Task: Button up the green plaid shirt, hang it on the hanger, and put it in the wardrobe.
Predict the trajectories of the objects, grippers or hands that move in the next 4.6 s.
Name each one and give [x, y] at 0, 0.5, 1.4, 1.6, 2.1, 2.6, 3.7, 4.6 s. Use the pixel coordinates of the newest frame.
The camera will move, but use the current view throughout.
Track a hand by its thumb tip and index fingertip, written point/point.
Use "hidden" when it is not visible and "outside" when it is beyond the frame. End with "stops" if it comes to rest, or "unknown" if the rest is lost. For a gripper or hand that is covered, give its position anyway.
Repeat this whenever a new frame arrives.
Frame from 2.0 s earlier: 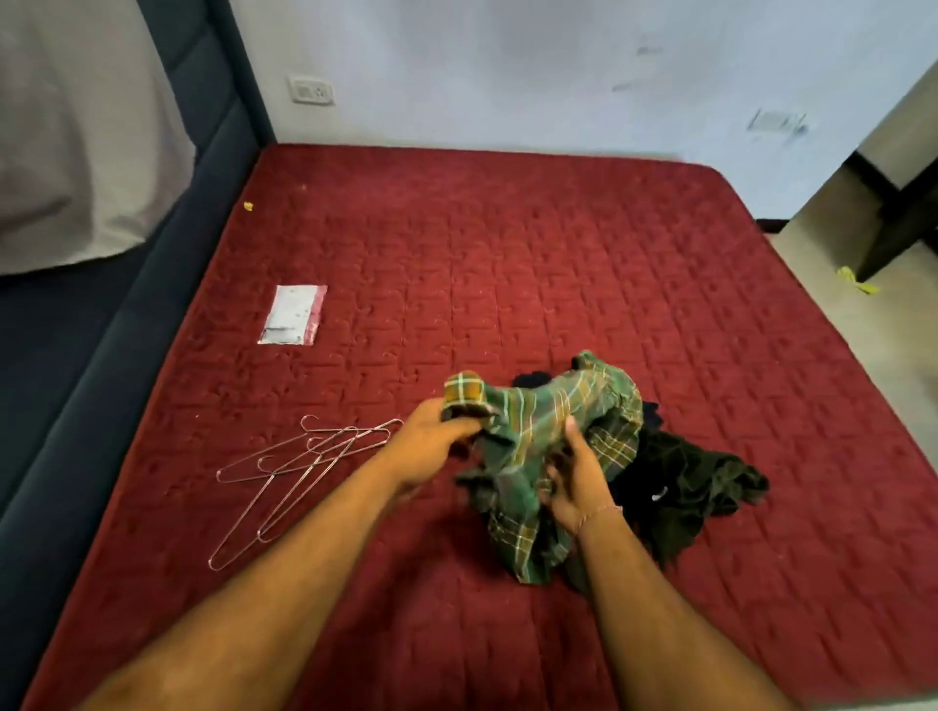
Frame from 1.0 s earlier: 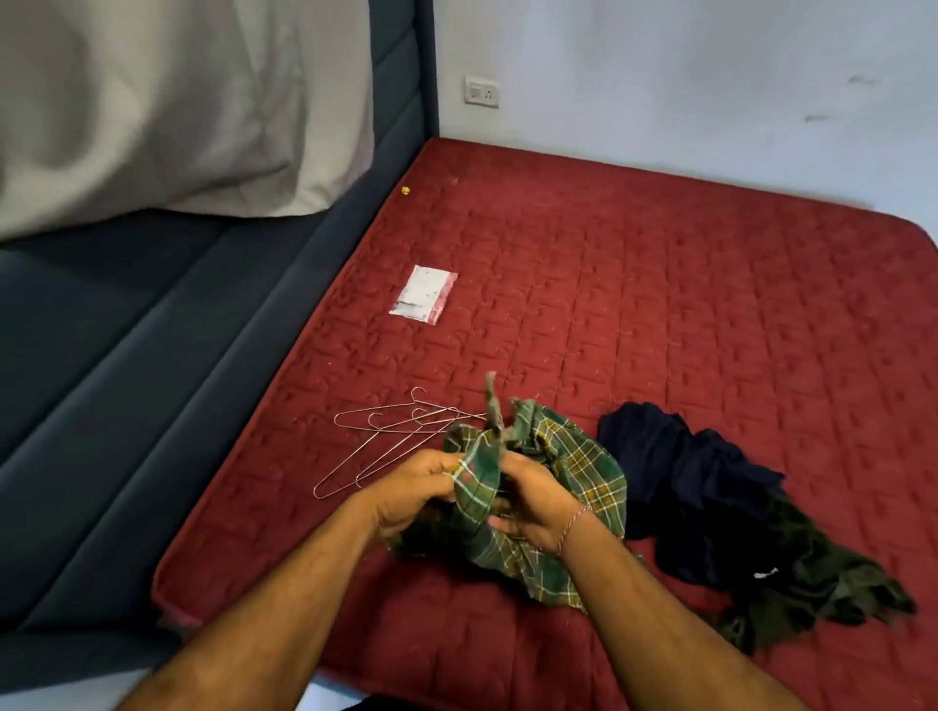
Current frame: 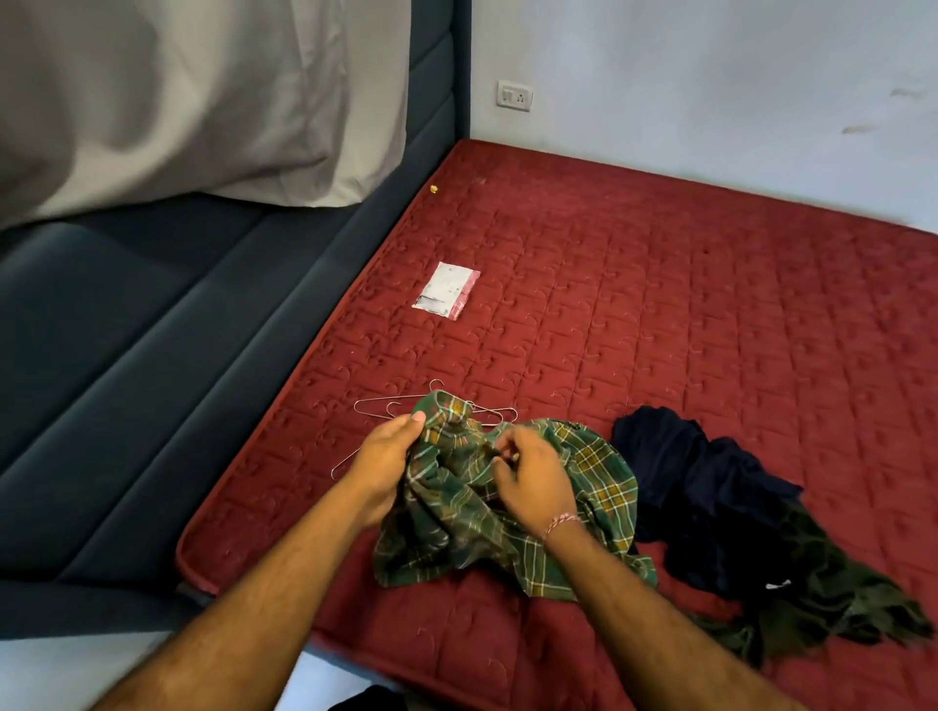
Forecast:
green plaid shirt: [491, 506] [492, 474] [478, 488] [470, 489] [464, 405] [469, 399] [505, 462] [478, 556]
left hand: [430, 423]/[445, 427] [363, 317]/[385, 333] [450, 379]/[474, 367] [468, 347]/[483, 336] [335, 304]/[340, 300] [369, 233]/[368, 227] [321, 312]/[333, 310] [289, 291]/[299, 286]
right hand: [497, 458]/[495, 452] [469, 393]/[475, 380] [502, 378]/[490, 335] [479, 389]/[455, 344] [554, 328]/[577, 312] [675, 344]/[680, 347] [760, 418]/[762, 421] [793, 464]/[802, 480]

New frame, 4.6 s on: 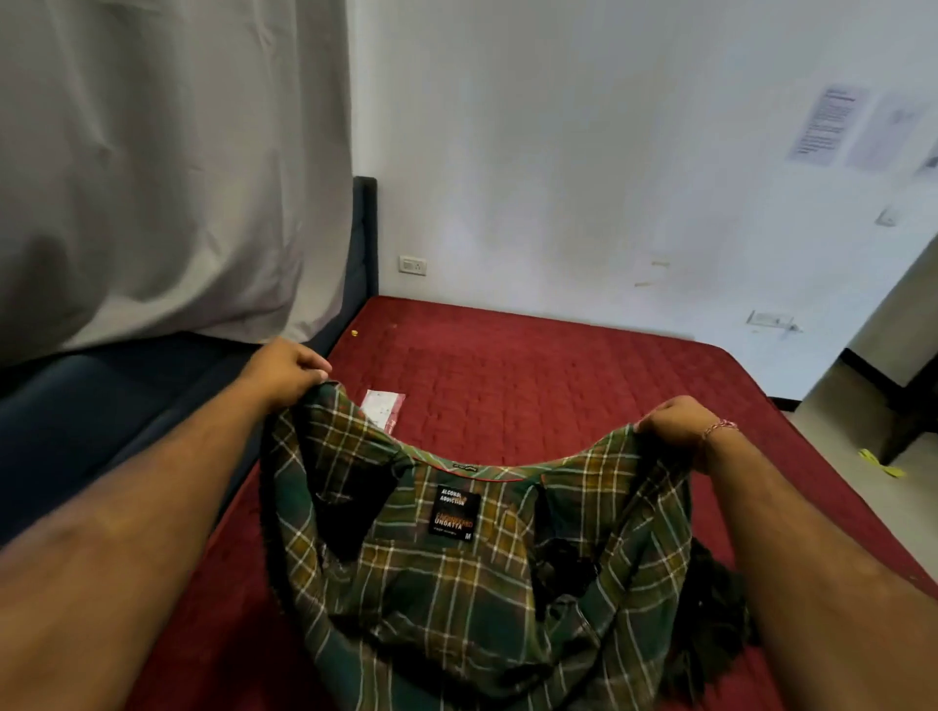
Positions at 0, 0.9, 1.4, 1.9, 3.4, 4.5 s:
green plaid shirt: [469, 586] [404, 672] [399, 676] [400, 679] [402, 686] [430, 703]
left hand: [320, 381]/[326, 378] [457, 614]/[459, 608] [458, 630]/[458, 627] [457, 631]/[455, 626] [456, 632]/[457, 628] [438, 656]/[435, 652]
right hand: [645, 440]/[651, 445] [471, 625]/[474, 635] [469, 634]/[468, 629] [470, 634]/[466, 633] [465, 638]/[466, 642] [473, 659]/[476, 669]

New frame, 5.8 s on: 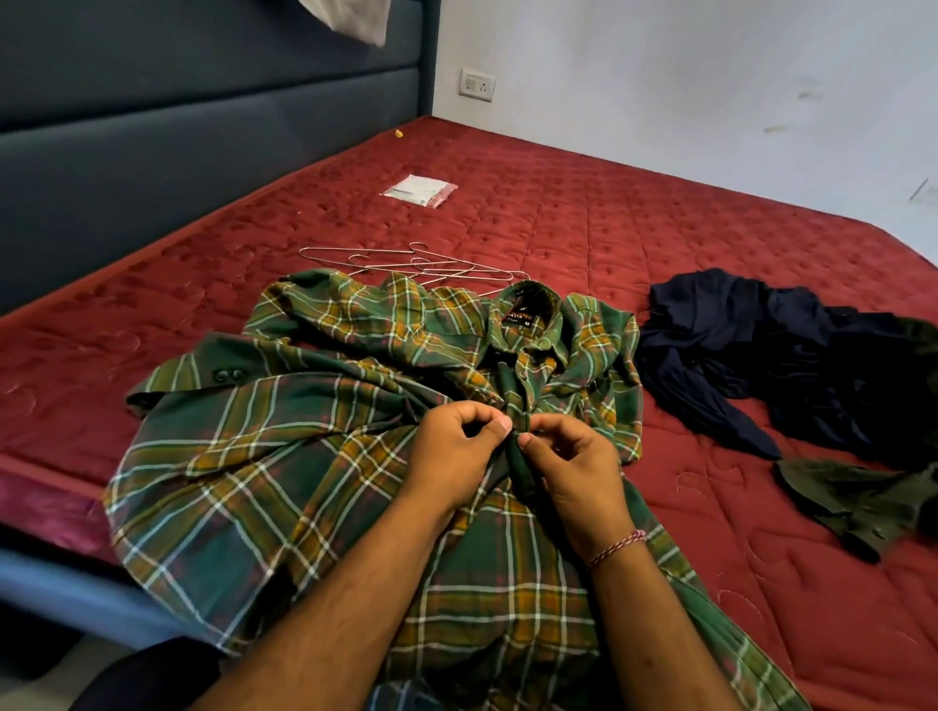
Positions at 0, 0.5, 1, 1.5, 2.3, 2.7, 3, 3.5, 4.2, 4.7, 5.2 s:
green plaid shirt: [396, 447] [394, 456] [397, 461] [400, 461] [434, 492] [430, 486] [421, 491] [403, 438] [390, 445] [381, 452] [385, 453]
left hand: [503, 418]/[507, 424] [507, 420]/[506, 429] [503, 422]/[509, 433] [502, 422]/[510, 432] [458, 427]/[455, 408] [463, 421]/[458, 417] [473, 394]/[460, 406] [489, 468]/[492, 484] [489, 473]/[495, 489] [489, 463]/[488, 492] [487, 474]/[480, 497]
right hand: [522, 439]/[523, 427] [522, 441]/[521, 429] [515, 434]/[516, 429] [526, 433]/[518, 434] [532, 485]/[542, 486] [542, 487]/[548, 494] [546, 474]/[550, 482] [524, 489]/[530, 474] [521, 486]/[515, 451] [494, 488]/[504, 426] [506, 487]/[517, 460]

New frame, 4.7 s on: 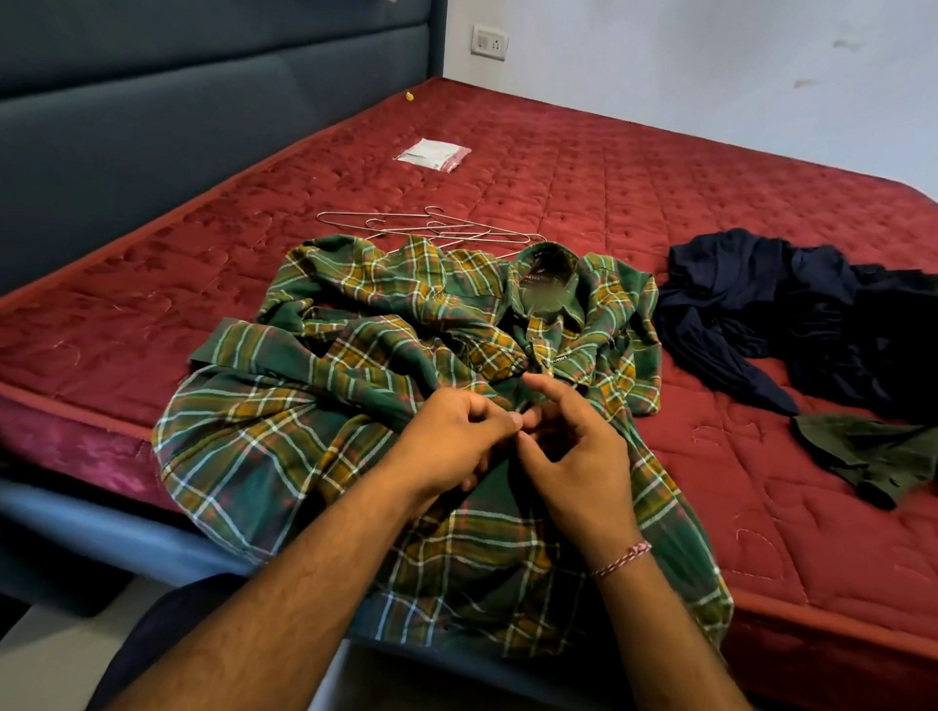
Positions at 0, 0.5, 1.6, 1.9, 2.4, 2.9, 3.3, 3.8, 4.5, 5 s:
green plaid shirt: [407, 402] [411, 403] [458, 427] [458, 428] [460, 422] [465, 428] [462, 429] [461, 427] [464, 421] [477, 431]
left hand: [511, 413]/[510, 440] [508, 424]/[502, 445] [442, 434]/[443, 427] [446, 442]/[447, 427] [487, 478]/[482, 483] [509, 494]/[511, 502] [503, 488]/[508, 501] [504, 480]/[516, 497] [501, 475]/[506, 484] [422, 537]/[420, 500]
right hand: [516, 435]/[526, 376] [527, 435]/[538, 410] [562, 502]/[578, 516] [557, 512]/[563, 524] [545, 517]/[549, 494] [533, 515]/[548, 479] [534, 509]/[546, 472] [505, 502]/[516, 439] [518, 487]/[549, 469] [475, 611]/[512, 585]

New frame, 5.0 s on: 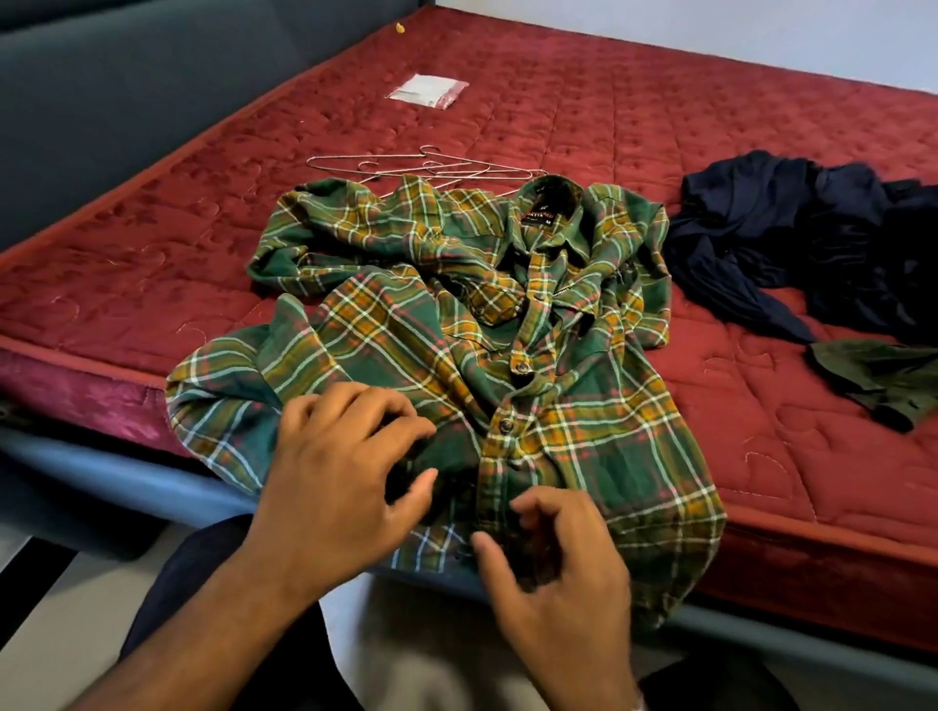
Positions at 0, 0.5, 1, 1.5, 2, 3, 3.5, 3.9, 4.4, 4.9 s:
green plaid shirt: [476, 367] [487, 373] [493, 374] [489, 373] [484, 372] [483, 376] [487, 344] [477, 325] stops
left hand: [425, 471]/[422, 437] [423, 471]/[421, 478] [488, 542]/[468, 522] [479, 534]/[469, 535] [479, 522]/[478, 528] [458, 468]/[467, 485] [464, 301]/[470, 278] [473, 383]/[476, 360] [443, 371]/[448, 364] [434, 397]/[434, 346]
right hand: [479, 538]/[514, 513] [524, 516]/[533, 513] [508, 551]/[529, 504] [504, 546]/[527, 496] [488, 529]/[510, 477] [454, 578]/[494, 541] [500, 357]/[514, 339] [502, 357]/[512, 337] [501, 378]/[513, 339] [482, 385]/[499, 345]

